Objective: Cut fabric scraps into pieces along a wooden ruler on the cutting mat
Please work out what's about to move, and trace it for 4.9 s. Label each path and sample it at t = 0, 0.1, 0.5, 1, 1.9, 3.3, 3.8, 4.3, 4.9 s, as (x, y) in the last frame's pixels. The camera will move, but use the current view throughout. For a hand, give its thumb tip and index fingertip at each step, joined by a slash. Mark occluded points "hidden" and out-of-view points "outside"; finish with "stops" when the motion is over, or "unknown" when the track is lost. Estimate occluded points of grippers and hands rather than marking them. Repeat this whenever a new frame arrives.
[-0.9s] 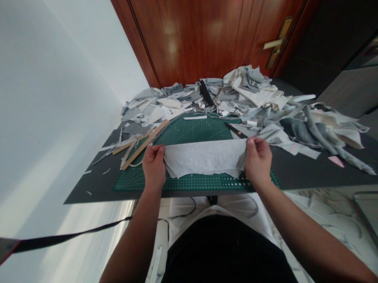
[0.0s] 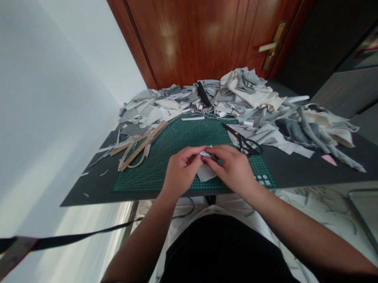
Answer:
light grey fabric piece with ragged edge: (206, 168) (207, 167) (212, 169) (205, 174) (199, 175) (249, 80) (235, 87) (231, 83) (246, 77)
grey fabric piece with curled edges: hidden hidden hidden hidden hidden (134, 111) (133, 120) (113, 103) (181, 109)
left hand: (202, 156)/(208, 150) (202, 159)/(207, 151) (197, 167)/(189, 168) (197, 172)/(196, 154) (194, 161)/(195, 153) (140, 119)/(135, 113) (128, 119)/(131, 120) (92, 84)/(96, 79) (169, 92)/(170, 83)
right hand: (206, 158)/(201, 155) (209, 158)/(203, 156) (219, 154)/(214, 152) (208, 164)/(202, 162) (206, 165)/(207, 160) (249, 84)/(254, 89) (230, 89)/(233, 87) (230, 76)/(238, 66) (175, 91)/(173, 95)

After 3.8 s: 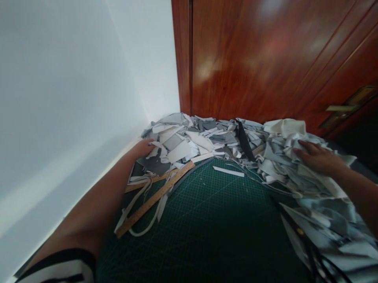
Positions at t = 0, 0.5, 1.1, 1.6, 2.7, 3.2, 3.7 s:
light grey fabric piece with ragged edge: (301, 148) (304, 147) (347, 157) stops
grey fabric piece with curled edges: (158, 146) (146, 131) (258, 206) (236, 181) outside (307, 243) hidden
left hand: (154, 146)/(156, 145) (132, 109)/(138, 104) (246, 172)/(250, 158) (231, 153)/(237, 120) (295, 246)/(295, 244) (253, 205)/(215, 200) unknown
right hand: (294, 149)/(294, 144) (306, 140)/(318, 128) (260, 176)/(249, 175) outside outside outside unknown

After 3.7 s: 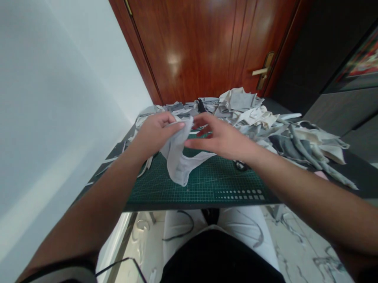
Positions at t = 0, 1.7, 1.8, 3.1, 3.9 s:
grey fabric piece with curled edges: hidden (179, 172) (180, 172) (174, 175) (185, 138)
right hand: (192, 142)/(193, 124) (190, 116)/(193, 119) (190, 116)/(194, 118) unknown

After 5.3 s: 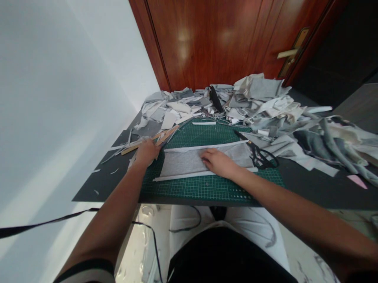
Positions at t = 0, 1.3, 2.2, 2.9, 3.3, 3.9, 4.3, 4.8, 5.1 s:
grey fabric piece with curled edges: (198, 160) (211, 155) stops
wooden ruler: hidden (223, 183) (230, 186) (230, 184) (222, 178) (215, 179) (211, 164) (211, 163) (214, 161)
right hand: (205, 162)/(201, 159) (211, 151)/(214, 143) (210, 149)/(209, 147) (217, 168)/(217, 158) (213, 159)/(213, 155) (215, 168)/(215, 168) (213, 175)/(213, 167) (211, 205)/(209, 168) (212, 202)/(211, 169)

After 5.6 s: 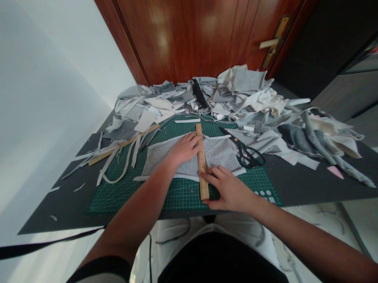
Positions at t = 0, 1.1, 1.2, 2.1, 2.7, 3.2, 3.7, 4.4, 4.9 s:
left hand: (197, 146)/(202, 137) (207, 163)/(206, 152) (205, 162)/(210, 154) (201, 155)/(202, 147) (199, 151)/(202, 149) (199, 150)/(200, 139) (196, 142)/(197, 138) (193, 140)/(195, 131) (193, 143)/(201, 137)
right hand: (205, 204)/(198, 176) (212, 185)/(210, 186) (212, 185)/(209, 186) (208, 150)/(205, 149) (203, 137)/(202, 137) (202, 137)/(200, 134) (199, 139)/(197, 137) (194, 147)/(199, 130) (195, 146)/(199, 132)

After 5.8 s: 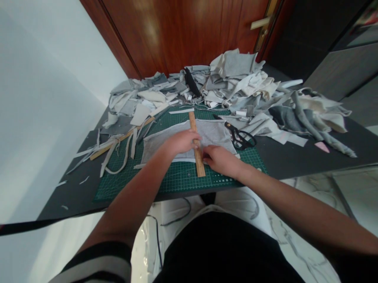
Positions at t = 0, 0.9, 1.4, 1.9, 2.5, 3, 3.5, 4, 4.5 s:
wooden ruler: (196, 145) (197, 144) (197, 142) (196, 144) (189, 145) (194, 159) (197, 162) (194, 148) (195, 150)
left hand: (196, 148)/(201, 142) (192, 153)/(199, 149) (191, 162)/(200, 149) (192, 157)/(200, 149) (192, 148)/(195, 147) (197, 166)/(200, 168) (202, 175)/(204, 169) (199, 161)/(197, 148) (196, 159)/(192, 155)
right hand: (204, 157)/(201, 156) (210, 167)/(201, 163) (211, 168)/(201, 166) (211, 169)/(202, 164) (204, 166)/(202, 168) (202, 182)/(201, 163) (202, 181)/(196, 149) (201, 168)/(191, 138) (197, 157)/(189, 152)

